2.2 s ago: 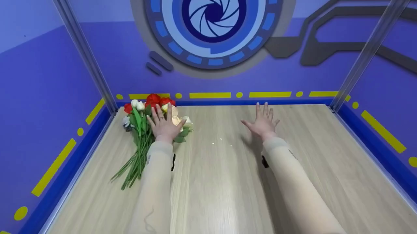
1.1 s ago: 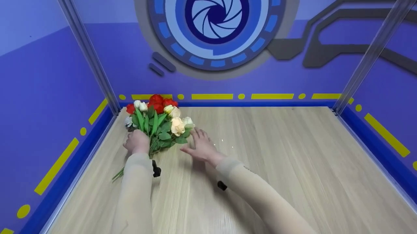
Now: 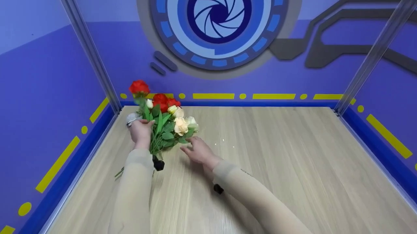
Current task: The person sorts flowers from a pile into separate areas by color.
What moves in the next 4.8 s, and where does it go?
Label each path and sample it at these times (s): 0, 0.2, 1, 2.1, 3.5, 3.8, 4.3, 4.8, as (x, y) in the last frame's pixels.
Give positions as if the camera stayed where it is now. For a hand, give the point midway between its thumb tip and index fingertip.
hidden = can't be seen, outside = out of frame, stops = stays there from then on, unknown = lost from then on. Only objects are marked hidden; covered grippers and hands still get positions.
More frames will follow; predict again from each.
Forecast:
red carnation: (143, 109) (155, 107) (189, 111) (281, 110) (328, 133) stops
pale yellow tulip: (162, 125) (162, 125) (162, 125) (162, 125) (170, 124) (175, 123) (185, 121) (204, 122)
left hand: (154, 124) (165, 119) (194, 124) (156, 142) (165, 137) (173, 137) (188, 134) (209, 135)
right hand: (186, 145) (183, 145) (202, 141) (292, 140) (344, 154) (344, 156) (316, 140) (256, 144)

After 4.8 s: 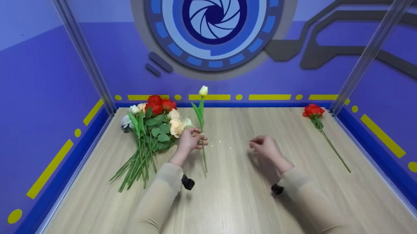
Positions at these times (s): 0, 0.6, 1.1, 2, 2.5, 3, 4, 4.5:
pale yellow tulip: (202, 125) (218, 127) (223, 127) (270, 124) (290, 128) (295, 134) stops
white tulip: (141, 125) (141, 125) (141, 125) (141, 125) (141, 125) (140, 127) (134, 126) (138, 116)
left hand: (206, 136) (223, 138) (223, 137) (148, 132) (144, 145) (143, 148) (138, 138) (142, 125)
right hand: (253, 145) (224, 155) (230, 153) (275, 146) (296, 147) (302, 149) (301, 152) (299, 145)

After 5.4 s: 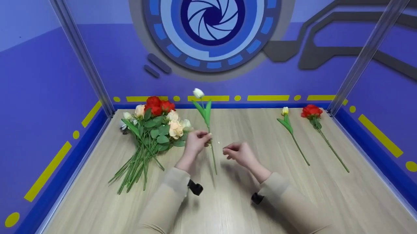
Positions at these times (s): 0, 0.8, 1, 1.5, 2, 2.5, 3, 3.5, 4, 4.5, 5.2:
white tulip: (208, 127) (226, 129) (237, 127) (268, 124) (291, 127) (296, 131) stops
white tulip: (137, 133) (137, 133) (137, 133) (137, 133) (137, 133) (141, 132) (143, 132) (144, 131) (145, 130) (164, 124) (206, 127)
left hand: (213, 137) (222, 140) (207, 140) (163, 138) (143, 144) (143, 147) (145, 147) (146, 144) (148, 139) (166, 135) (209, 139)
right hand: (226, 152) (231, 150) (242, 147) (271, 142) (294, 143) (304, 149) (304, 149) (305, 150) (305, 146) (280, 137) (229, 153)

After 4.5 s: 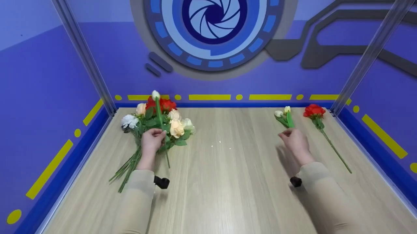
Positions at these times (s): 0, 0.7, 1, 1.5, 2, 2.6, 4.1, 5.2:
white tulip: (161, 125) (205, 127) (218, 131) (229, 130) (265, 124) (288, 127) (297, 131) (297, 133)
peach rose: (141, 110) (141, 110) (141, 110) (141, 110) (141, 110) (141, 110) (143, 124) (177, 118)
left hand: (167, 134) (210, 138) (223, 141) (213, 140) unknown
right hand: (282, 137) (230, 153) (222, 156) (233, 153) (265, 147) (288, 146) (300, 145) (233, 145)

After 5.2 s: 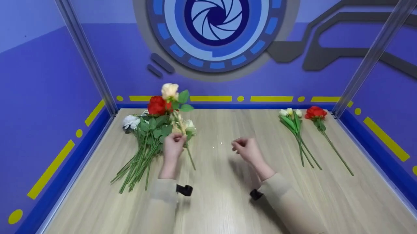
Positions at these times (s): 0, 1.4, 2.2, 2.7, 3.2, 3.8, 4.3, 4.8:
peach rose: (179, 120) (253, 123) (265, 132) stops
red rose: (156, 109) (156, 109) (157, 123) (156, 125) (152, 121) (178, 115) (206, 126) (222, 118)
left hand: (187, 138) (151, 146) (148, 152) (148, 148) (149, 139) (187, 134) (214, 142) (205, 139)
right hand: (235, 146) (258, 152) (271, 156) (281, 157) (275, 150) (239, 149) (216, 163) (229, 154)

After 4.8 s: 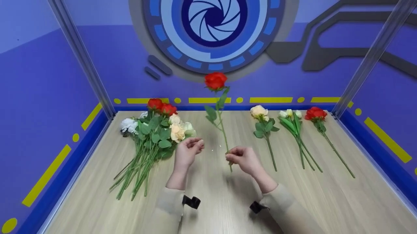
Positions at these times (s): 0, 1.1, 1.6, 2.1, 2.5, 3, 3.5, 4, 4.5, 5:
red rose: (221, 122) hidden hidden (328, 143) stops
red rose: (168, 110) (168, 110) (168, 110) (162, 126) (162, 127) (159, 128) (159, 126) (174, 120) (201, 123) (207, 127)

